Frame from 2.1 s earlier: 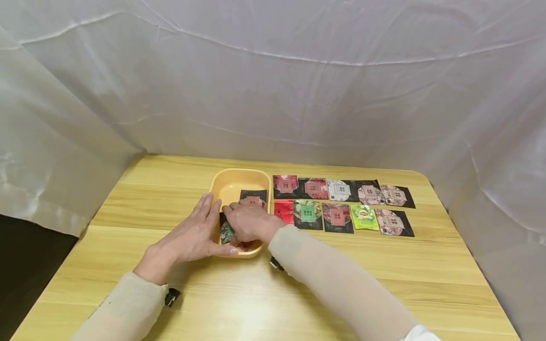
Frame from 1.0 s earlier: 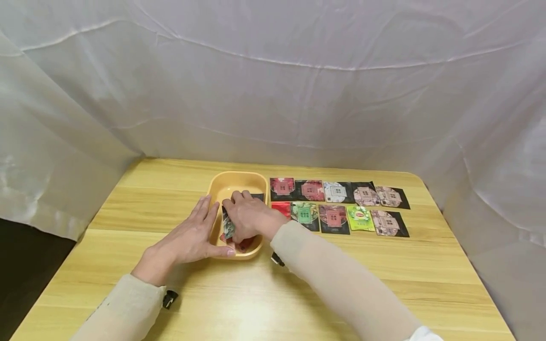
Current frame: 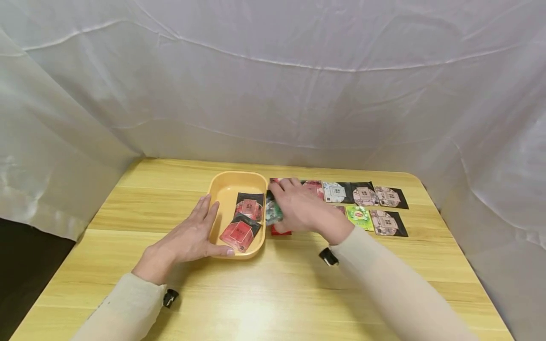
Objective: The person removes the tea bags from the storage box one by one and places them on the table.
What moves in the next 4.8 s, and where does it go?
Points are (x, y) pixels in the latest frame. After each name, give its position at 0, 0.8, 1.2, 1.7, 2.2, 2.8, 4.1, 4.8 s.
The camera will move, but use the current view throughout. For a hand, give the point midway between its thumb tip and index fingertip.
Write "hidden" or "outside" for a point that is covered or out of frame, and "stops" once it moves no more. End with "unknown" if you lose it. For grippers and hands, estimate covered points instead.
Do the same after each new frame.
green and black tea bag: (276, 209) (281, 257) (279, 255) (278, 255) (278, 261) stops
right hand: (272, 207) (278, 257) (275, 254) (276, 255) (263, 217) (237, 231) (232, 223) (233, 225)

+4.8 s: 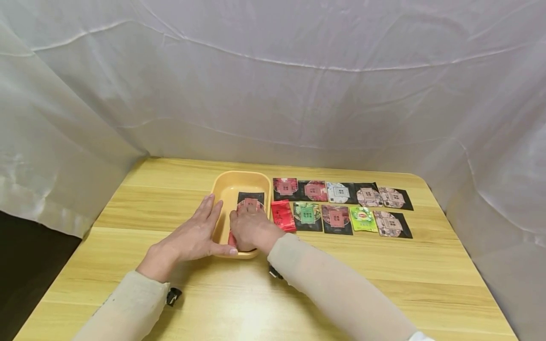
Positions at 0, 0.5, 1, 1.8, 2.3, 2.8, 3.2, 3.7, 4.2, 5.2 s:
red tea bag with black top: (236, 237) (237, 235) (238, 236) (240, 235) (239, 233) (237, 238) (239, 233) (242, 225) (242, 224) (274, 219)
right hand: (237, 225) (239, 224) (233, 226) (242, 226) (239, 228) (239, 236) (240, 225) (241, 224) (243, 222) (275, 216)

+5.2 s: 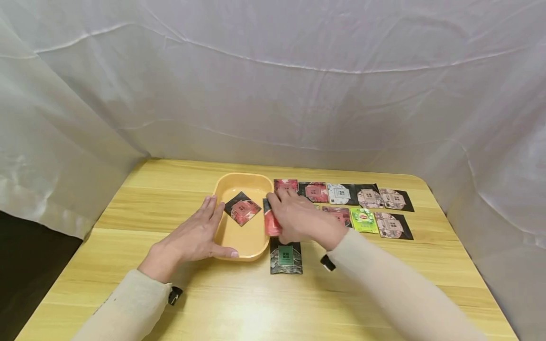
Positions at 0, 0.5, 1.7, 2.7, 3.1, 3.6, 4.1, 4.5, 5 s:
red tea bag with black top: (276, 220) (313, 238) (317, 256) (314, 264) stops
black tea bag with pink-red label: (242, 208) (242, 208) (242, 208) (242, 208) (239, 208) (238, 216) (236, 217) (238, 221) (235, 225)
right hand: (275, 217) (313, 234) (315, 255) (265, 209) (247, 214) (245, 222) (236, 220) stops

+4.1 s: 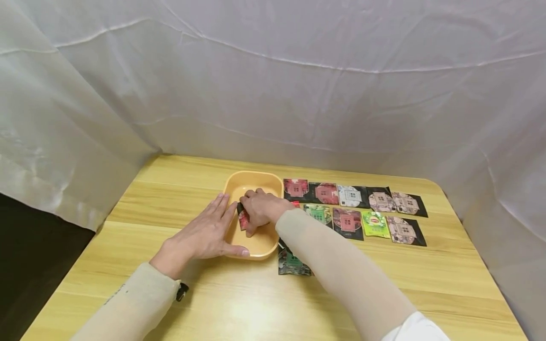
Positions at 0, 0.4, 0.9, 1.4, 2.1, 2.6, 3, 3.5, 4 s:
black tea bag with pink-red label: (247, 217) (248, 220) (245, 224) (243, 227) (243, 227) (250, 223) (257, 213) (318, 224) (364, 258)
right hand: (245, 218) (247, 219) (244, 221) (247, 230) (245, 226) (251, 222) (258, 214) (321, 222) (365, 253)

